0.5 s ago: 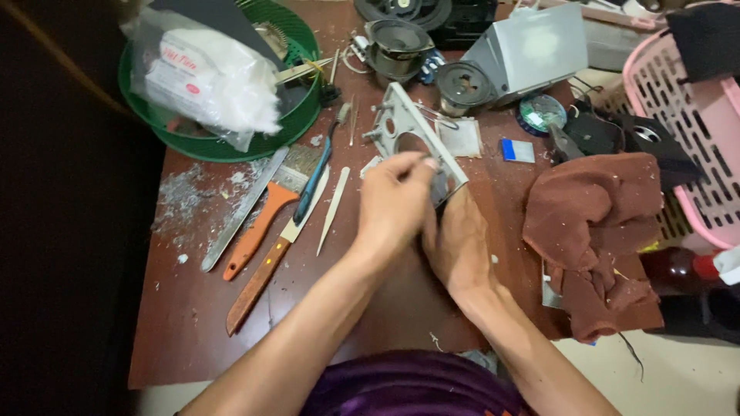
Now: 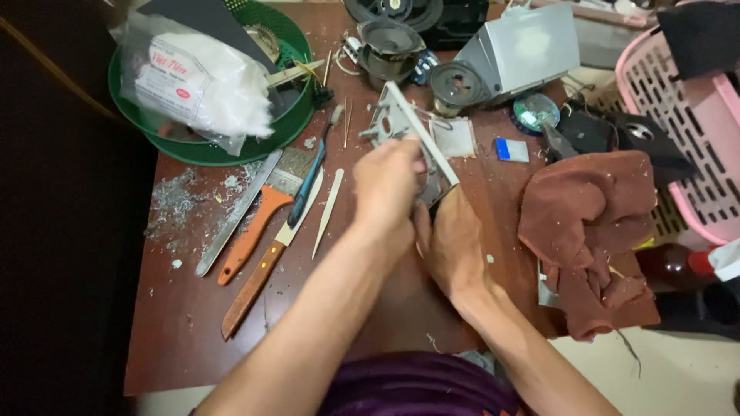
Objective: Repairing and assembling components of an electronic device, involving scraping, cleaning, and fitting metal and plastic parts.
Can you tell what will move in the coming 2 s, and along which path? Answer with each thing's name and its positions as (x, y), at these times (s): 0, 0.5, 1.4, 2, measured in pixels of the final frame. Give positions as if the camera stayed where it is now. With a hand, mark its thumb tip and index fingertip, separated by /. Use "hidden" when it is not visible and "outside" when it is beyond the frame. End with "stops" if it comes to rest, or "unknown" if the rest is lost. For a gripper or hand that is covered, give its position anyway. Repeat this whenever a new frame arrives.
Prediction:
gray plastic speaker faceplate: (413, 139) (460, 144) (436, 159) (432, 160)
small cotton-tipped stick: hidden (469, 179) (438, 186) (434, 186)
left hand: (412, 139)/(424, 148) (436, 198)/(452, 178) (421, 196)/(428, 184) (414, 197)/(420, 182)
right hand: (423, 206)/(432, 190) (583, 121)/(506, 134) (453, 184)/(471, 177) (447, 185)/(464, 187)

